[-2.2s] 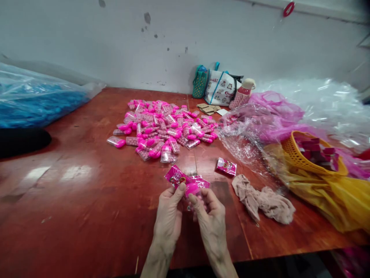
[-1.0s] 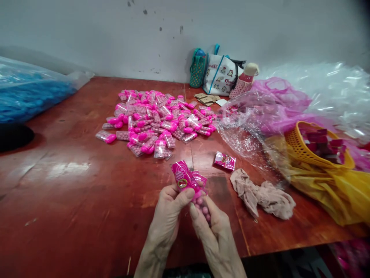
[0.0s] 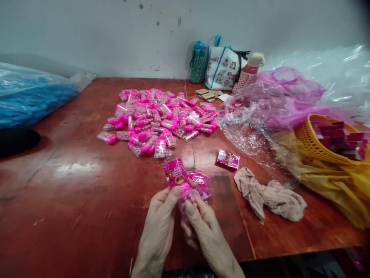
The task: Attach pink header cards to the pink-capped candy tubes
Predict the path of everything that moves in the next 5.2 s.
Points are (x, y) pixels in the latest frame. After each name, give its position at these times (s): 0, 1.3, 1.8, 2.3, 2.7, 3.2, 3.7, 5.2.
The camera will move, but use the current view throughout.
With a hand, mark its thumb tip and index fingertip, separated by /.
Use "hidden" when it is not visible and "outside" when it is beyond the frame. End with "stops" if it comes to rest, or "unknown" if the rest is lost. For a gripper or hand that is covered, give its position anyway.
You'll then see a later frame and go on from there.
pink-capped candy tube: (187, 200) (194, 210) (194, 211) (195, 194) (194, 192) (189, 196) (194, 199) (193, 194)
pink printed sleeve label: (176, 175) (204, 181) (201, 184) (201, 167) (201, 167) (193, 167) (196, 168) (194, 170)
left hand: (183, 187)/(188, 184) (198, 208)/(200, 210) (194, 204)/(199, 205) (201, 191)/(196, 183) (196, 189)/(196, 191) (187, 181)/(192, 182) (195, 185)/(196, 187) (199, 192)/(202, 193)
right hand: (187, 202)/(183, 213) (203, 199)/(193, 201) (191, 198)/(186, 201) (207, 188)/(197, 200) (203, 176)/(196, 193) (202, 189)/(194, 182) (209, 194)/(202, 199) (200, 185)/(191, 194)

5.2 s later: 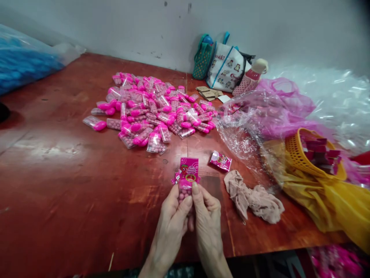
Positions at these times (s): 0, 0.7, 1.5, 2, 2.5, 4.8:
pink-capped candy tube: (185, 194) (191, 188) (192, 186) (190, 187) (189, 183) (202, 201)
pink printed sleeve label: (189, 170) (199, 168) (198, 165) (196, 167) (191, 163) (192, 178)
left hand: (192, 192)/(194, 194) (193, 194)/(193, 183) (194, 193)/(195, 181) (193, 191)/(194, 184) (188, 183)/(192, 183) (204, 190)/(209, 187)
right hand: (194, 185)/(183, 193) (204, 194)/(198, 185) (202, 187)/(196, 186) (199, 187)/(196, 191) unknown

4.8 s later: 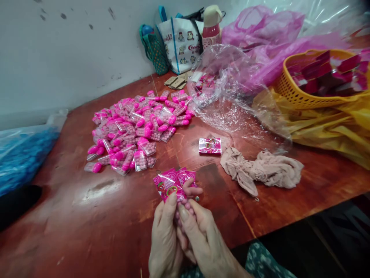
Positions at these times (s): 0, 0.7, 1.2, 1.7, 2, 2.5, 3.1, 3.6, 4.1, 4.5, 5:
pink-capped candy tube: (184, 205) (183, 208) (178, 204) (180, 203) (180, 205) (177, 207) (169, 205) (185, 201) (184, 197) (182, 198) (186, 193)
pink printed sleeve label: (167, 186) (169, 189) (161, 182) (172, 178) (173, 179) (167, 183) (159, 182) (168, 184) (168, 178) (174, 176) (174, 171)
left hand: (180, 195)/(190, 187) (178, 197)/(191, 193) (165, 196)/(178, 186) (169, 202)/(176, 193) (172, 200)/(178, 196) (172, 205)/(177, 203) (162, 193)/(168, 192) (176, 199)/(183, 193) (170, 202)/(170, 194) (169, 197)/(176, 191) (171, 192)/(176, 186)

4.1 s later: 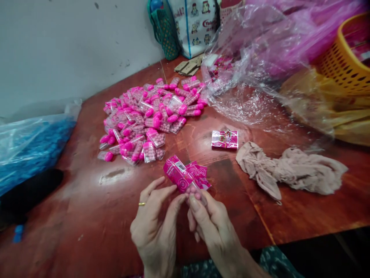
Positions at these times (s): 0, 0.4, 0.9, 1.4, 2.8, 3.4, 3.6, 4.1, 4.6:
pink-capped candy tube: (195, 194) (193, 194) (198, 190) (191, 207) (182, 213) (184, 210) (185, 207) (192, 209) (196, 204)
pink printed sleeve label: (178, 173) (185, 170) (185, 165) (180, 180) (175, 184) (179, 182) (183, 180) (190, 187) (199, 180)
left hand: (181, 198)/(180, 190) (180, 192)/(187, 187) (182, 188)/(187, 182) (191, 188)/(200, 185) (181, 199)/(187, 196) (191, 205)/(194, 198) (193, 205)/(196, 199) (198, 206)/(203, 204) (197, 206)/(206, 209)
right hand: (193, 200)/(187, 212) (194, 212)/(191, 197) (195, 197)/(185, 195) (186, 213)/(179, 211) (196, 206)/(190, 208) (195, 202)/(193, 206) (191, 195)/(191, 177) (188, 190)/(185, 197) (194, 188)/(188, 190)

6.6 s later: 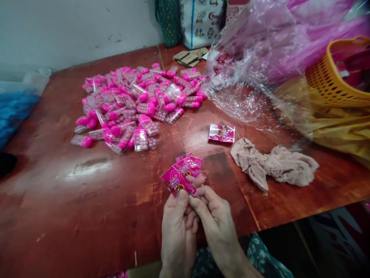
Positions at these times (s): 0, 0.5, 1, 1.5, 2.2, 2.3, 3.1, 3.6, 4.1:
pink-capped candy tube: (188, 192) (186, 191) (177, 192) (156, 204) (160, 214) (161, 212) (169, 216) (162, 214) (169, 209)
pink printed sleeve label: (177, 182) (178, 183) (171, 187) (153, 202) (157, 212) (159, 211) (167, 214) (161, 211) (167, 204)
left hand: (188, 189)/(193, 192) (187, 188)/(191, 197) (175, 191)/(179, 183) (153, 203)/(141, 189) (155, 207)/(149, 192) (156, 206)/(150, 191) (167, 207)/(164, 192) (158, 205)/(156, 191) (170, 204)/(165, 190)
right hand: (190, 195)/(188, 203) (189, 196)/(188, 205) (182, 200)/(181, 206) (183, 203)/(174, 204) (175, 217)/(166, 221) (171, 223)/(167, 216) (174, 233)/(173, 243) (175, 229)/(175, 236) (169, 242)/(161, 242)

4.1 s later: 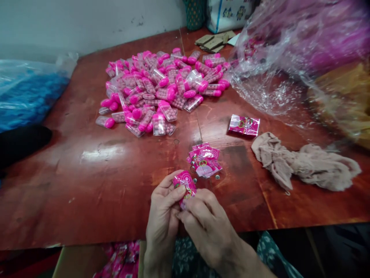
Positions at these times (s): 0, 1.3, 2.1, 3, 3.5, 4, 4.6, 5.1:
pink-capped candy tube: (185, 191) (179, 188) (178, 184) (175, 184) hidden hidden hidden hidden
pink printed sleeve label: (184, 186) (177, 186) (176, 182) (174, 183) hidden hidden hidden hidden
beige cloth rag: (304, 164) (304, 164) (304, 164) (304, 164) (304, 164) (309, 161) (335, 171) (308, 173)
left hand: (186, 186)/(181, 173) (174, 184)/(162, 173) (175, 182)/(160, 171) (170, 180)/(160, 172) unknown
right hand: (188, 219)/(178, 219) (198, 192)/(191, 183) (184, 194)/(184, 189) (180, 199)/(176, 194) (195, 199)/(184, 192) (288, 165)/(280, 157) (311, 161)/(296, 166) (205, 163)/(204, 161)

